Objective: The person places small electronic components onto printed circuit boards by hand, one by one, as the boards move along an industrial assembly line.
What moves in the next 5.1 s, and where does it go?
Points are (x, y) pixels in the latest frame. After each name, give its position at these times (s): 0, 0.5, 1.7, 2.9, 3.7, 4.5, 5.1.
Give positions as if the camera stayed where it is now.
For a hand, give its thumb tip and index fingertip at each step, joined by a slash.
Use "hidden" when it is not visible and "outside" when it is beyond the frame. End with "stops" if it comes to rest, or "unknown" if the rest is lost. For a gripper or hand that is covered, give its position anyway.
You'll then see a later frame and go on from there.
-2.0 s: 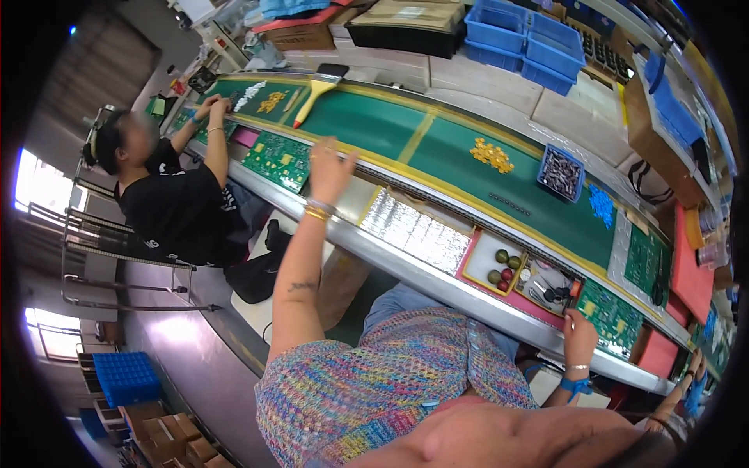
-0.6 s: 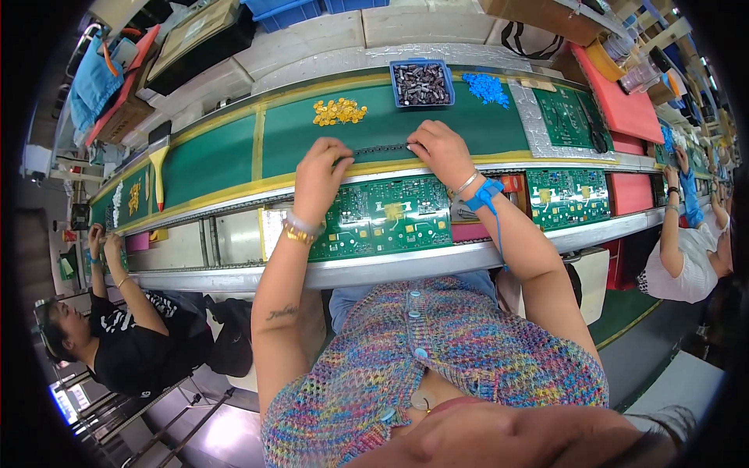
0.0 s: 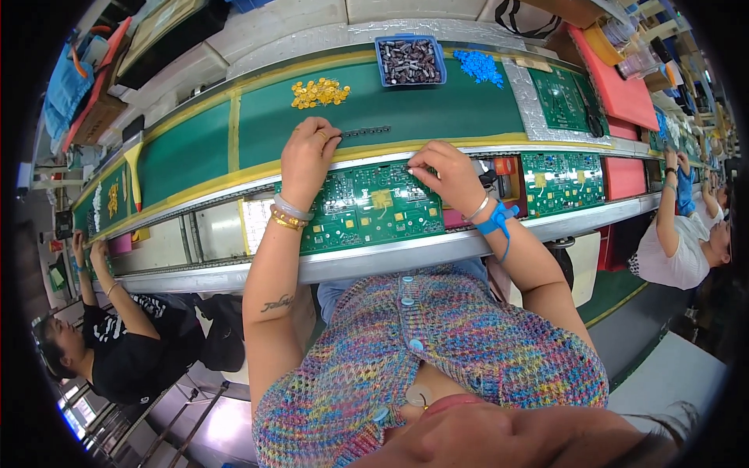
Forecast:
small black component: (408, 167) (420, 153) (406, 174) (405, 173) hidden hidden hidden
small black component: (342, 136) (347, 131) (342, 135) (319, 190) (309, 186) hidden hidden
left hand: (338, 140)/(337, 135) (338, 139)/(337, 133) (338, 139)/(336, 132) (316, 196)/(314, 189) (291, 214)/(310, 187) (291, 165)/(289, 159) (321, 103)/(316, 97)
right hand: (417, 170)/(417, 164) (421, 159)/(423, 154) (415, 181)/(413, 175) (411, 178)/(411, 171) (401, 182)/(403, 179) (461, 116)/(461, 109) (475, 76)/(477, 76)

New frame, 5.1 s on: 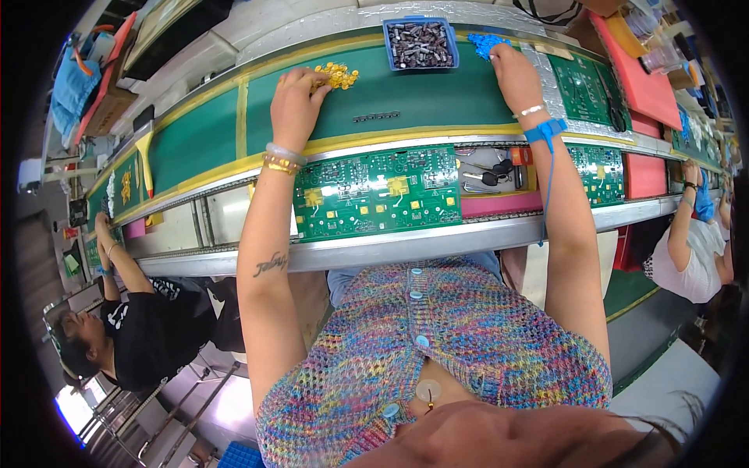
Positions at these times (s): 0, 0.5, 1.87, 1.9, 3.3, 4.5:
small blue disc capacitor: (491, 53) (431, 156) (416, 156) (416, 156) (416, 156) hidden
small yellow disc capacitor: (329, 80) (336, 102) (379, 223) (379, 223) (378, 218) (310, 169)
small blue disc capacitor: hidden hidden (520, 61) (520, 60) (502, 63) (345, 162)
left hand: (330, 87)/(325, 81) (334, 105)/(330, 99) (375, 231)/(368, 229) (376, 231)/(369, 229) (375, 221)/(362, 220) (304, 174)/(308, 164)
right hand: (492, 60)/(495, 60) (437, 160)/(439, 156) (518, 66)/(526, 63) (518, 66)/(527, 61) (508, 70)/(508, 66) (348, 161)/(357, 164)

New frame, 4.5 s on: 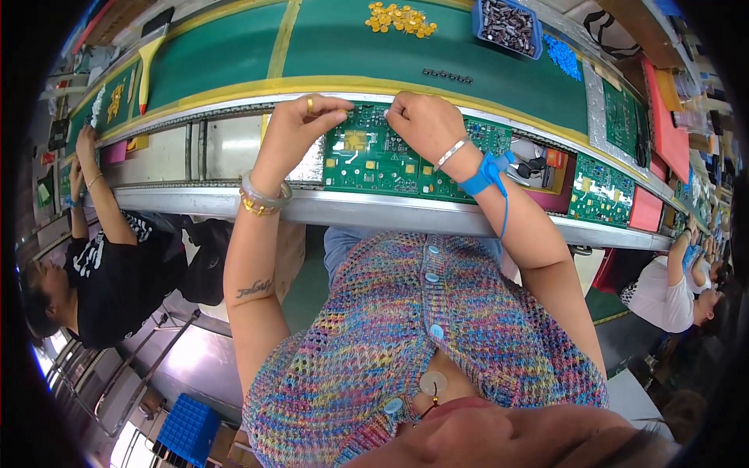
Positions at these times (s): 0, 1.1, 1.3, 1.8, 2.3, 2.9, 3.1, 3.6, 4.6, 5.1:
small yellow disc capacitor: (351, 110) (378, 152) (360, 173) (351, 185) (353, 185) hidden hidden hidden hidden hidden
small blue disc capacitor: (386, 113) (412, 118) (412, 118) (412, 118) (412, 118) hidden hidden hidden hidden hidden
dark cylindrical capacitor: hidden hidden hidden hidden hidden hidden hidden (508, 102) (524, 188) (509, 197)
dark cylindrical capacitor: hidden hidden hidden hidden hidden hidden hidden hidden (522, 87) (475, 201)
left hand: (344, 114)/(350, 105) (374, 159)/(372, 158) (357, 181)/(350, 176) (348, 192)/(342, 192) (352, 190)/(342, 191) (482, 26)/(489, 12) (477, 25)/(481, 20) (481, 28)/(479, 27) (517, 76)/(516, 71) (473, 194)/(472, 192)
right hand: (393, 113)/(399, 119) (427, 135)/(438, 133) (461, 140)/(467, 141) (458, 145)/(462, 143) (458, 149)/(463, 145) (502, 28)/(503, 23) (492, 28)/(492, 24) (509, 108)/(513, 104) (526, 193)/(527, 185) (513, 203)/(516, 194)

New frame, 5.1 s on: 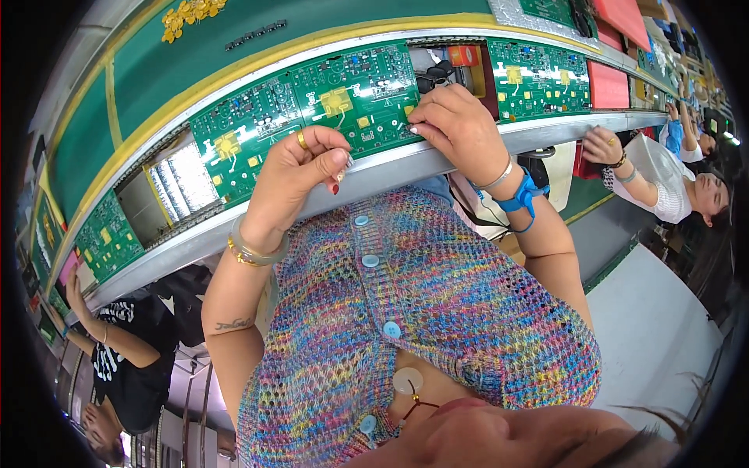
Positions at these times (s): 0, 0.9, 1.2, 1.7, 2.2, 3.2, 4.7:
dark cylindrical capacitor: (349, 160) (388, 164) (423, 125) (414, 127) (409, 128) (409, 128) hidden
dark cylindrical capacitor: hidden hidden hidden (352, 174) (342, 173) (283, 170) (287, 168)
left hand: (344, 151)/(348, 147) (378, 166)/(382, 156) (358, 163)/(376, 162) (355, 182)/(360, 153) (345, 182)/(345, 160) (281, 180)/(276, 166) (282, 178)/(279, 165)
right hand: (420, 131)/(418, 120) (396, 175)/(396, 158) (430, 132)/(423, 122) (424, 128)/(417, 121) (423, 113)/(418, 100) outside (346, 104)/(342, 91)

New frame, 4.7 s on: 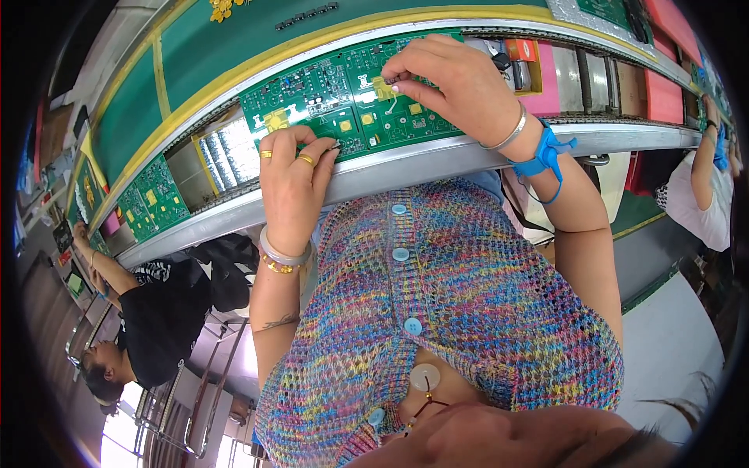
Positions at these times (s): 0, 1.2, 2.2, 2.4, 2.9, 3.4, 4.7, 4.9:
green circuit board: (298, 108) (298, 108) (298, 108) (298, 108) (298, 108) (311, 130) (566, 77) (566, 77)
green circuit board: (398, 99) (398, 99) (398, 99) (398, 99) (398, 99) (405, 116) (617, 85) (617, 85)
left hand: (332, 156)/(330, 143) (269, 169)/(260, 157) (282, 161)/(278, 161) (298, 150)/(290, 148) (284, 139)/(264, 131) (275, 143)/(238, 143) (158, 205)/(142, 216) (162, 202)/(149, 210)
right hand: (400, 87)/(396, 75) (367, 132)/(359, 126) (377, 134)/(380, 128) (393, 124)/(391, 120) (380, 110)/(363, 104) (284, 119)/(267, 115) (466, 75)/(448, 46) (400, 94)/(377, 76)

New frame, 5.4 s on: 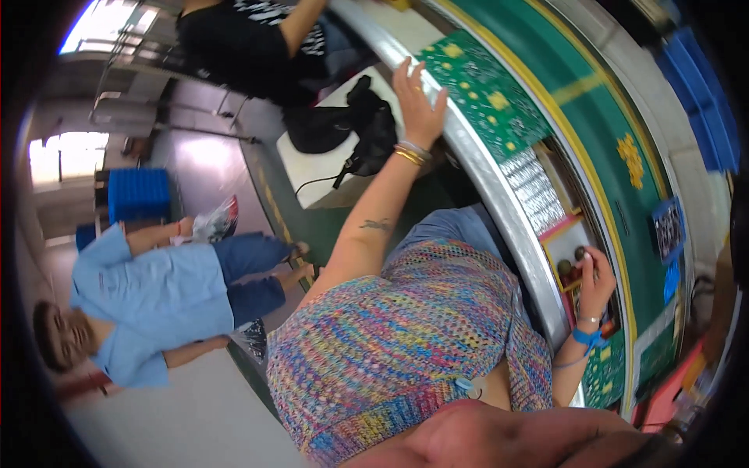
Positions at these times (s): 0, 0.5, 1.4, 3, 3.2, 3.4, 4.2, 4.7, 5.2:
green circuit board: (461, 70) (461, 70) (461, 70) (537, 155) (569, 208) (572, 215) (572, 215) (547, 197) (549, 204)
green circuit board: (506, 121) (506, 121) (506, 121) (559, 219) (586, 268) stops
small black component: hidden hidden hidden (633, 234) (633, 234) (629, 232) (608, 268) (604, 267) hidden
small black component: hidden hidden hidden (619, 199) (619, 199) (618, 196) (612, 200) (541, 168) (548, 185)
left hand: (448, 93)/(425, 66) (406, 149)/(378, 128) (361, 183)/(346, 158) (503, 186)/(511, 152) (549, 208)/(564, 191) (601, 190)/(610, 186) (600, 192)/(605, 187) (523, 161)/(532, 157) (530, 180)/(538, 177)
right hand: (588, 259)/(587, 250) (600, 258)/(597, 248) (599, 248)/(595, 239) (591, 317)/(598, 311) (605, 282)/(610, 277) (619, 237)/(623, 235) (599, 271)/(605, 270) (594, 272)/(600, 268) (654, 295)/(659, 289)

